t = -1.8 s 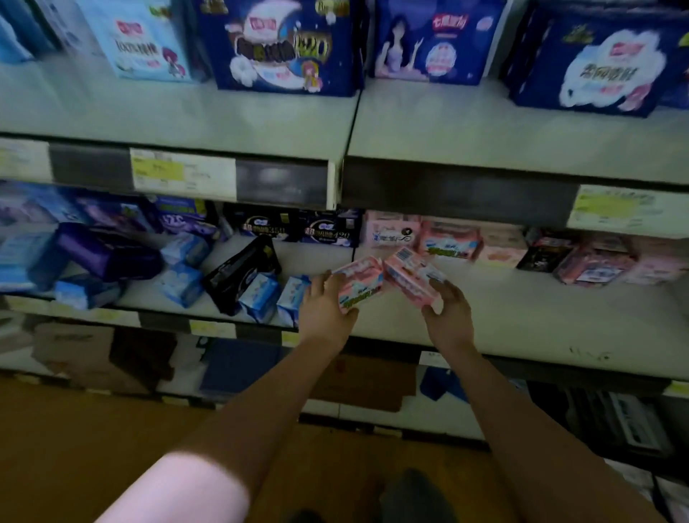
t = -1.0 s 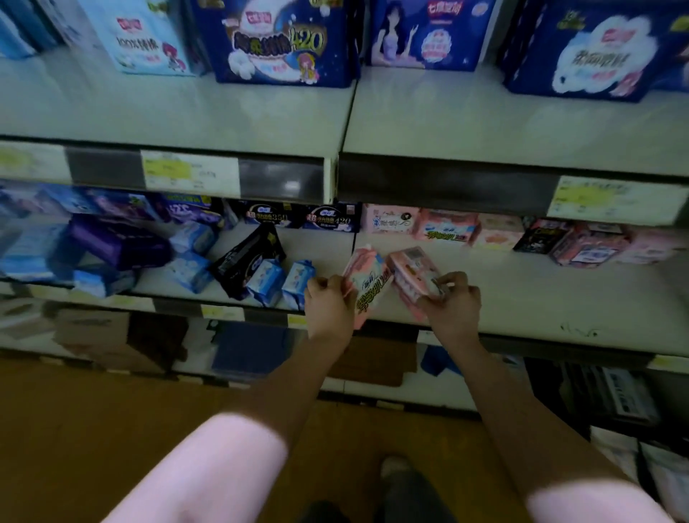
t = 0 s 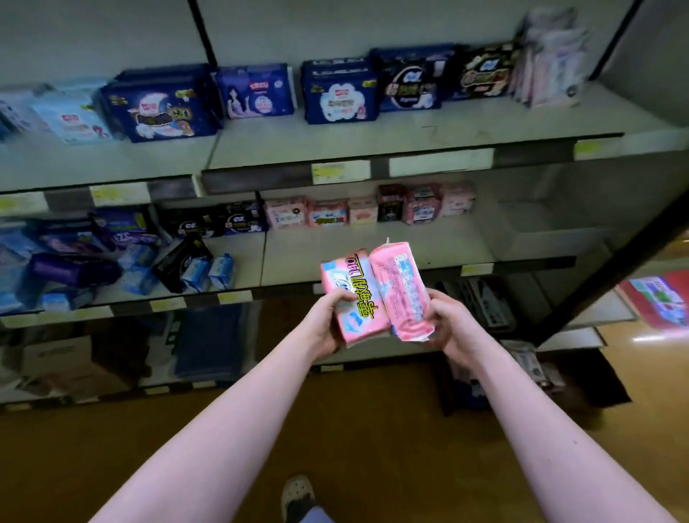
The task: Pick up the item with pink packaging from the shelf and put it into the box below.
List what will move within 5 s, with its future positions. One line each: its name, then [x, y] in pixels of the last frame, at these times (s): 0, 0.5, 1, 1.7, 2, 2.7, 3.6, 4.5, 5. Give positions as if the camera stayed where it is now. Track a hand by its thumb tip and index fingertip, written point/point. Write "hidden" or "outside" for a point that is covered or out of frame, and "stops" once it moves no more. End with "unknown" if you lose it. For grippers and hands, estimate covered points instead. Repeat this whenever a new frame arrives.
pink sanitary pad pack: [354, 297] [536, 340] [588, 317] [608, 291] [688, 298] outside [597, 362] [585, 372] [645, 362]
pink sanitary pad pack: [402, 290] [607, 344] [645, 317] [665, 286] outside outside [606, 367] [596, 368] [655, 355]
left hand: [359, 303]/[369, 292] [536, 321]/[521, 323] [592, 293]/[565, 310] [631, 266]/[578, 295] outside/[651, 301] outside/[678, 330] [598, 360]/[585, 364] [585, 372]/[576, 370] [641, 352]/[635, 349]
right hand: [422, 319]/[404, 299] [656, 390]/[609, 345] [660, 339]/[667, 303] [676, 296]/[673, 276] outside outside [603, 367]/[609, 372] [590, 374]/[592, 369] [657, 360]/[650, 355]

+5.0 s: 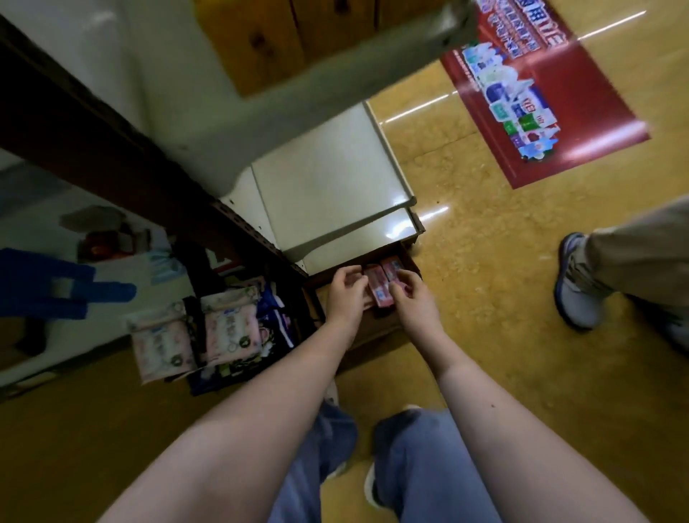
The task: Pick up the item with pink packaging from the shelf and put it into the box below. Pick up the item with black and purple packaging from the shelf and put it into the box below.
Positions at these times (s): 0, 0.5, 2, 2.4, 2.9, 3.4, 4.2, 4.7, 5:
left hand: [362, 279]/[362, 270] [140, 309]/[166, 270] unknown
right hand: [389, 284]/[393, 271] [261, 294]/[265, 262] unknown

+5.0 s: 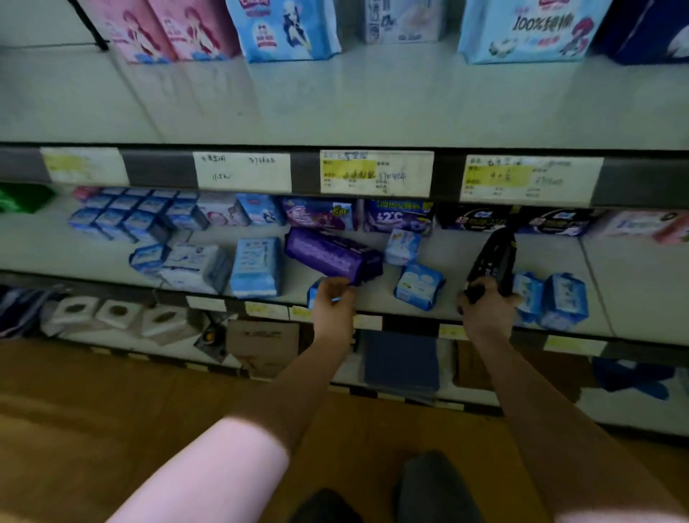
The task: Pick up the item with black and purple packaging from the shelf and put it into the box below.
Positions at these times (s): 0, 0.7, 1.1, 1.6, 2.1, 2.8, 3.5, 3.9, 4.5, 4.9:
black and blue sanitary pad pack: [492, 265] [370, 273] [283, 294] [281, 306] [273, 317] [385, 354] outside outside outside outside
purple sanitary pad pack: [333, 256] [333, 256] [339, 253] [336, 253] [348, 269] [472, 332] outside outside hidden hidden
left hand: [351, 288]/[350, 283] [348, 267]/[350, 272] [259, 291]/[251, 295] [261, 303]/[250, 309] [247, 311]/[231, 315] [404, 356]/[370, 346] outside unknown
right hand: [463, 291]/[477, 287] [388, 286]/[407, 292] [341, 277]/[366, 253] [342, 272]/[355, 246] [340, 304]/[363, 277] [580, 416]/[574, 401] unknown

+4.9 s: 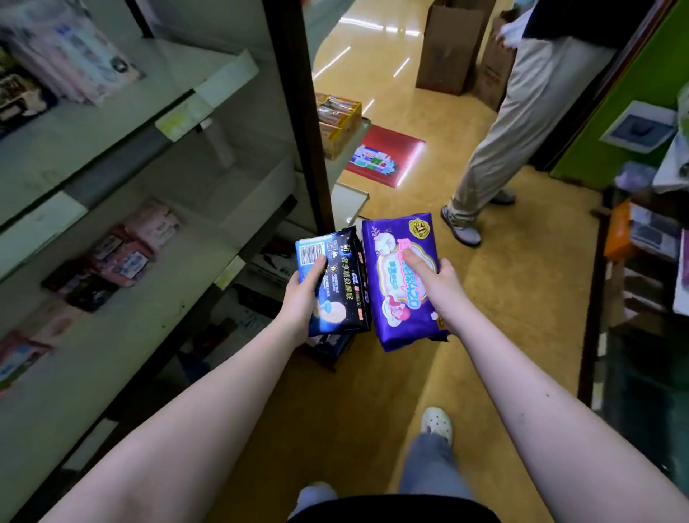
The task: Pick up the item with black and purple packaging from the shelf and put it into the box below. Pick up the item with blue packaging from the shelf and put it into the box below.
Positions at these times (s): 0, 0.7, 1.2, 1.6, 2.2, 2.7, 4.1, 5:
black and blue sanitary pad pack: [334, 283] [401, 215] [391, 177] [381, 176] [376, 238] [365, 262] [373, 252] [373, 252]
purple sanitary pad pack: [404, 280] [493, 156] [452, 104] [434, 106] [400, 193] [385, 225] [393, 217] [393, 217]
left hand: [326, 259]/[330, 268] [390, 194]/[382, 210] [382, 161]/[375, 184] [372, 170]/[367, 186] [373, 235]/[363, 249] [367, 260]/[362, 275] [373, 251]/[372, 258] [389, 153]/[382, 152]
right hand: [403, 251]/[422, 259] [445, 179]/[451, 188] [425, 142]/[431, 152] [411, 145]/[418, 154] [392, 208]/[402, 216] [381, 234]/[390, 240] [389, 229]/[391, 231] [406, 123]/[398, 122]

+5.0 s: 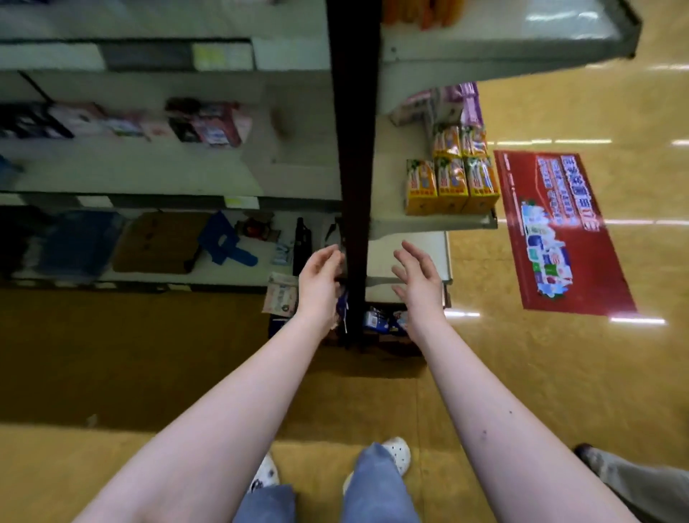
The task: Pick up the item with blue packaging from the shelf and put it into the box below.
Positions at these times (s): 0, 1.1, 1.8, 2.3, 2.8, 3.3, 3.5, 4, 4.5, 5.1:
small blue pack: hidden outside outside outside outside outside outside outside [18, 167] outside
left hand: [337, 254]/[340, 246] outside outside outside outside outside outside outside outside outside
right hand: [400, 252]/[399, 242] outside outside outside outside outside outside outside outside outside

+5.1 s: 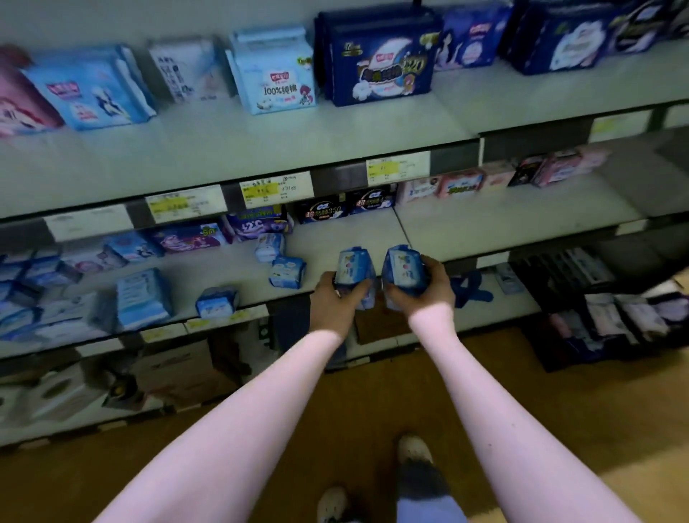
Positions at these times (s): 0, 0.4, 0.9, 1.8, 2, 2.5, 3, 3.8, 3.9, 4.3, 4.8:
small blue pack: [355, 276] [417, 303] outside outside outside outside outside outside outside outside outside
small blue pack: [404, 274] [502, 309] outside outside outside outside outside outside outside outside outside
left hand: [366, 279]/[345, 271] [430, 309]/[424, 325] outside outside outside outside outside outside outside outside outside
right hand: [389, 285]/[417, 257] [501, 333]/[538, 298] outside outside outside outside outside outside outside outside outside

